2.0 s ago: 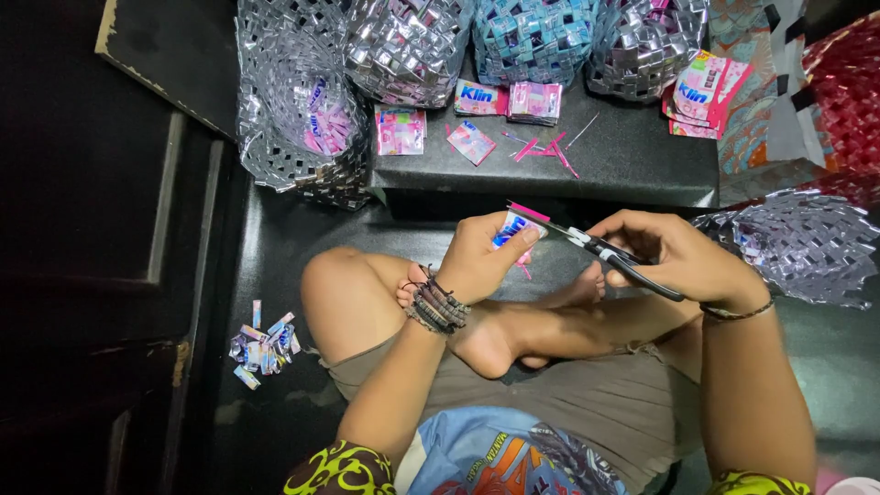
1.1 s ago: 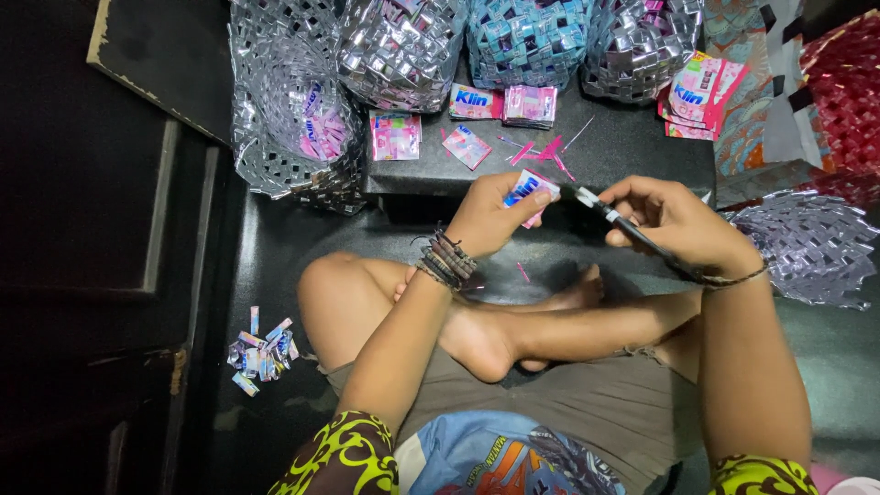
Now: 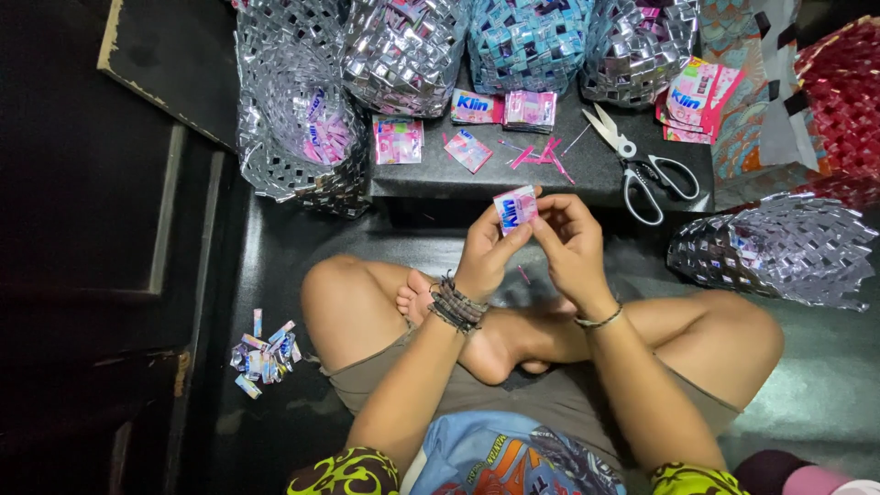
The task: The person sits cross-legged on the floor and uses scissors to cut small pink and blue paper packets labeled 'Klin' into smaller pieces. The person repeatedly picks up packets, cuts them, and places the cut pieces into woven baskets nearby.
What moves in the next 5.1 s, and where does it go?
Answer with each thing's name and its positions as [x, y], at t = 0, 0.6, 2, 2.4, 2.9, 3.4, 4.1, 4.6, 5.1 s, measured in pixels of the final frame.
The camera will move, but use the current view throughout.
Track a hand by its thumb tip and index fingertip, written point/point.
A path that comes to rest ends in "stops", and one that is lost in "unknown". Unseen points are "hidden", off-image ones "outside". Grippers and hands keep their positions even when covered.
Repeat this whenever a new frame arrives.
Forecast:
Klin logo wrapper piece: [516, 209] [518, 212] [535, 104] [531, 107] [514, 110] [517, 111] [531, 110] stops
small pastel wrapper piece: [467, 150] [467, 150] [467, 150] [467, 150] [467, 150] [467, 150] [459, 168] [480, 148] [483, 167]
left hand: [530, 223]/[533, 197] [524, 231]/[535, 213] [484, 155]/[474, 166] [453, 140]/[467, 155] [450, 145]/[465, 158] [445, 139]/[465, 154] [425, 135]/[451, 147] [479, 147]/[476, 148] [483, 157]/[481, 158]
right hand: [531, 218]/[533, 203] [526, 224]/[527, 226] [553, 107]/[556, 103] [555, 120]/[559, 112] [512, 127]/[509, 113] [517, 130]/[521, 119] [484, 180]/[474, 173] [492, 158]/[497, 157] [504, 153]/[500, 144]

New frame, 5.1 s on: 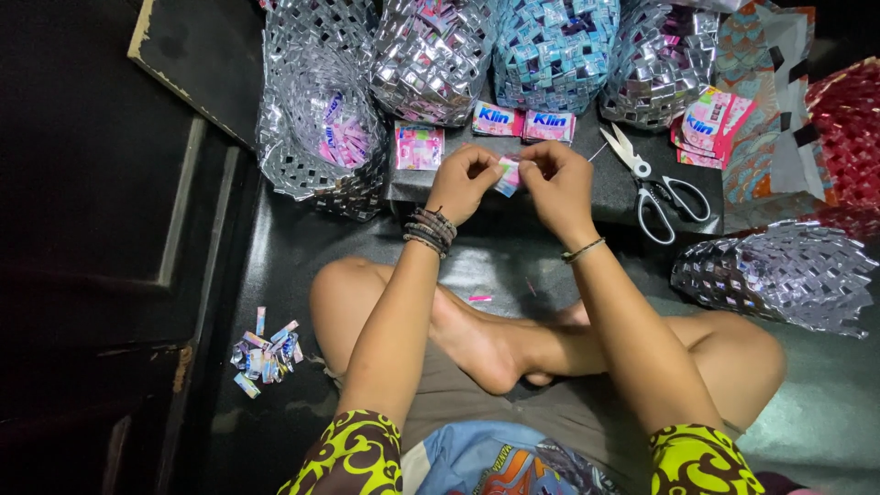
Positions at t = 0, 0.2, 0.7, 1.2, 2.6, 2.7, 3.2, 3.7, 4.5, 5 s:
small pastel wrapper piece: [507, 176] [503, 172] [510, 176] [551, 166] hidden hidden hidden hidden hidden hidden
stack of pink Klin packets: [712, 127] [712, 127] [712, 127] [708, 123] [612, 180] [583, 197] [473, 193] [425, 190] [417, 202] [469, 165]
bunch of pink trimmings: [565, 169] [565, 169] [565, 169] [565, 169] [565, 169] [565, 169] [565, 169] [551, 178] [533, 188] [532, 187]
left hand: [500, 168]/[498, 168] [494, 161]/[494, 162] [501, 167]/[496, 162] [540, 157]/[534, 156] [530, 174]/[547, 163] [560, 191]/[552, 180] [462, 201]/[455, 188] [415, 195]/[408, 184] [407, 204]/[403, 196] [463, 173]/[458, 161]
right hand: [523, 164]/[519, 155] [522, 174]/[522, 168] [633, 176]/[640, 167] [711, 132]/[736, 124] [613, 208]/[638, 177] [572, 218]/[588, 194] [577, 208]/[593, 176] [540, 185]/[541, 167] [556, 185]/[548, 174] [545, 188]/[539, 166]

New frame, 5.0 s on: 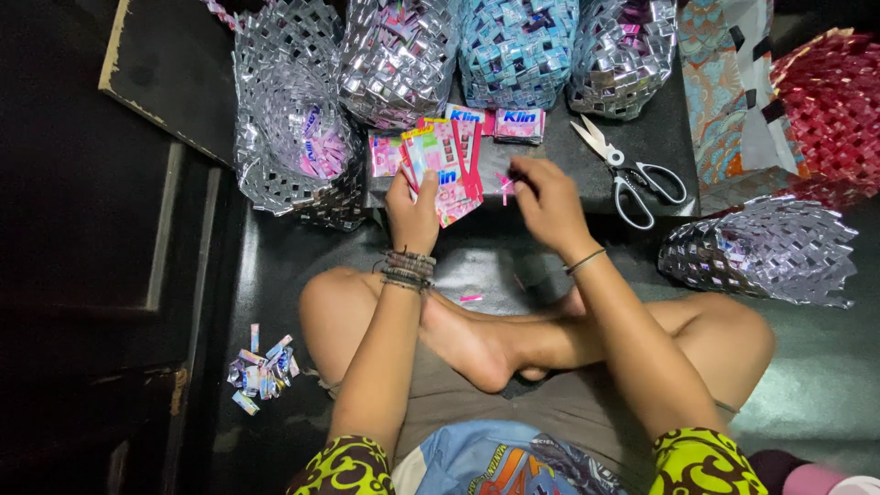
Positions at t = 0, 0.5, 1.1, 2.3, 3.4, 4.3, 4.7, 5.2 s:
stack of pink Klin packets: [441, 168] [448, 156] [496, 145] [662, 143] stops
bunch of pink trimmings: [506, 184] [514, 189] hidden [516, 187] [539, 195] [493, 260] [496, 262] [446, 251]
left hand: [438, 176]/[432, 164] [438, 163]/[435, 150] [488, 151]/[484, 143] [464, 138]/[476, 110] [456, 190]/[462, 185] [464, 235]/[490, 230] [484, 231]/[495, 232] [435, 223]/[445, 224]
right hand: [519, 185]/[512, 163] [529, 172]/[534, 151] [536, 157]/[533, 137] [510, 206]/[532, 160] [533, 187]/[526, 178] [496, 247]/[481, 241] [505, 250]/[490, 238] [528, 283]/[545, 279]

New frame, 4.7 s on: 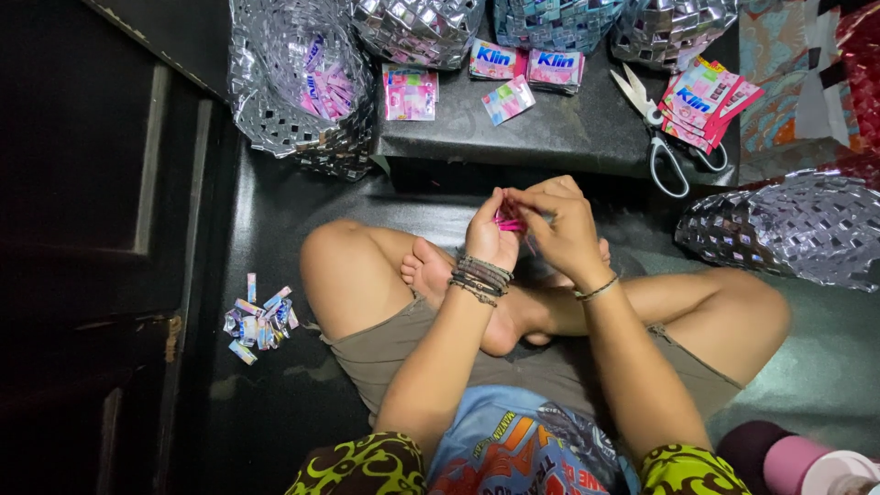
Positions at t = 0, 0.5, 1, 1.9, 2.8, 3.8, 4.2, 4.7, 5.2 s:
bunch of pink trimmings: [509, 221] [454, 207] [428, 204] [432, 207] [452, 213] [424, 201] [399, 197] [393, 195] [403, 194]
pink wrapper strip: [479, 257] [479, 257] [479, 257] hidden [511, 207] hidden hidden hidden hidden
thin pink wrapper sliver: [531, 244] [531, 244] [492, 238] [478, 228] [478, 228] [478, 228] [483, 223] hidden hidden
left hand: [496, 188]/[509, 190] [443, 176]/[454, 178] [413, 178]/[428, 176] [415, 179]/[432, 177] [438, 181]/[457, 180] [409, 176]/[415, 173] [376, 180]/[389, 173] [369, 179]/[383, 171] [380, 176]/[395, 172]
right hand: [522, 209]/[507, 195] [536, 246]/[553, 243] [500, 236]/[502, 228] [493, 226]/[497, 225] [520, 218]/[512, 218] [509, 218]/[510, 213] [486, 227]/[495, 228] [463, 202]/[487, 189] [456, 251]/[458, 202]

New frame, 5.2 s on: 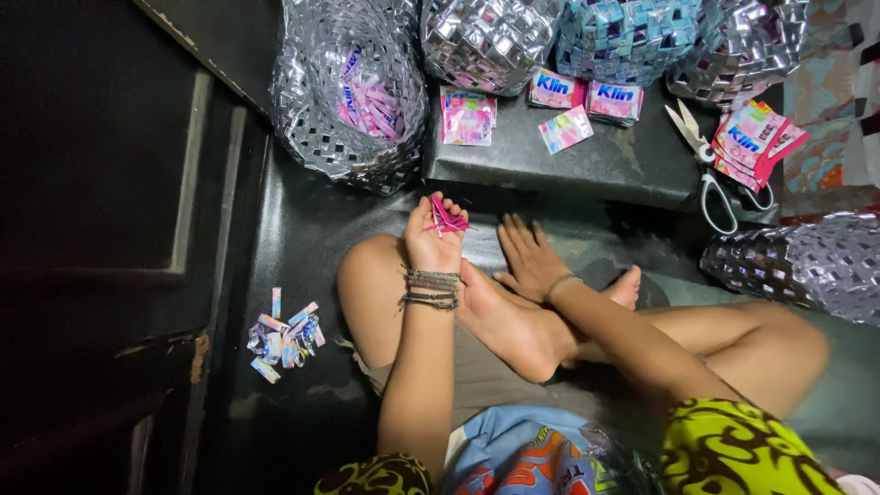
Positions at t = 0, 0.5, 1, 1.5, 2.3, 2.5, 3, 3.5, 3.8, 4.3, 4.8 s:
bunch of pink trimmings: [447, 217] [431, 216] [433, 219] [467, 219] [631, 233] [662, 240] [721, 199] [804, 154] hidden hidden hidden
left hand: [424, 198]/[439, 194] [406, 199]/[421, 193] [411, 201]/[426, 196] [443, 197]/[461, 193] [609, 195]/[634, 202] [632, 191]/[654, 200] [702, 160]/[734, 168] [797, 130]/[806, 135] [855, 107]/[814, 121] [819, 126]/[822, 79] outside
right hand: [494, 276]/[498, 227] [504, 204]/[508, 209] [444, 225]/[450, 220] [581, 243]/[567, 218] [660, 240]/[658, 228] [705, 238]/[693, 220] [860, 214]/[833, 184] outside outside/[858, 142] [871, 155]/outside outside

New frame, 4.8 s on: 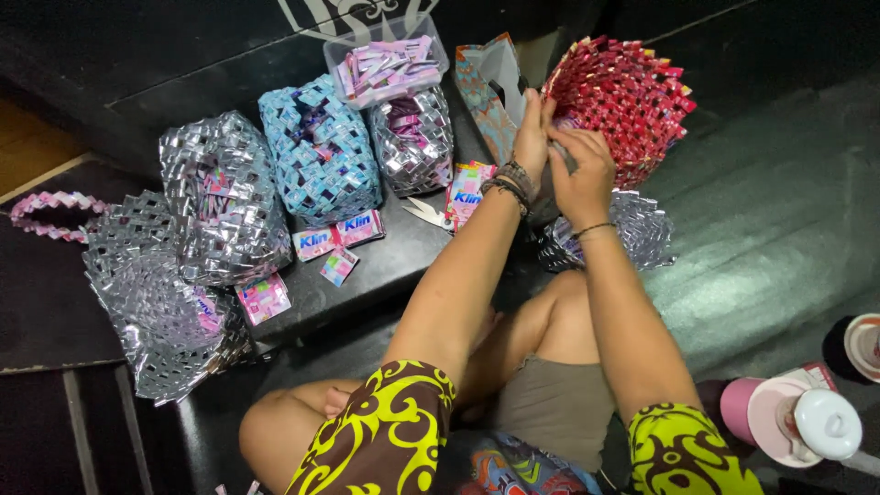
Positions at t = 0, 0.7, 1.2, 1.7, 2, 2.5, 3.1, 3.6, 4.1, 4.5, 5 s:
single pink Klin packet: hidden hidden hidden [474, 175] [470, 179] [466, 177] [469, 182] [489, 178] [505, 145] [490, 162] [460, 179]
left hand: [528, 90]/[549, 93] [510, 84]/[521, 76] [454, 120]/[471, 101] [399, 275]/[399, 257] [400, 280]/[398, 258] [398, 281]/[398, 262] [427, 274]/[418, 245] [478, 237]/[466, 210] [469, 226]/[462, 203] [419, 193]/[405, 204] [532, 231]/[546, 257]
right hand: [552, 145]/[548, 129] [560, 179]/[557, 161] [543, 193]/[551, 166] [464, 212]/[474, 186] [454, 209]/[471, 203] [462, 200]/[468, 200] [474, 197]/[475, 193] [501, 182]/[502, 178] [529, 163]/[535, 165] [521, 182]/[528, 184] [493, 199]/[495, 204]

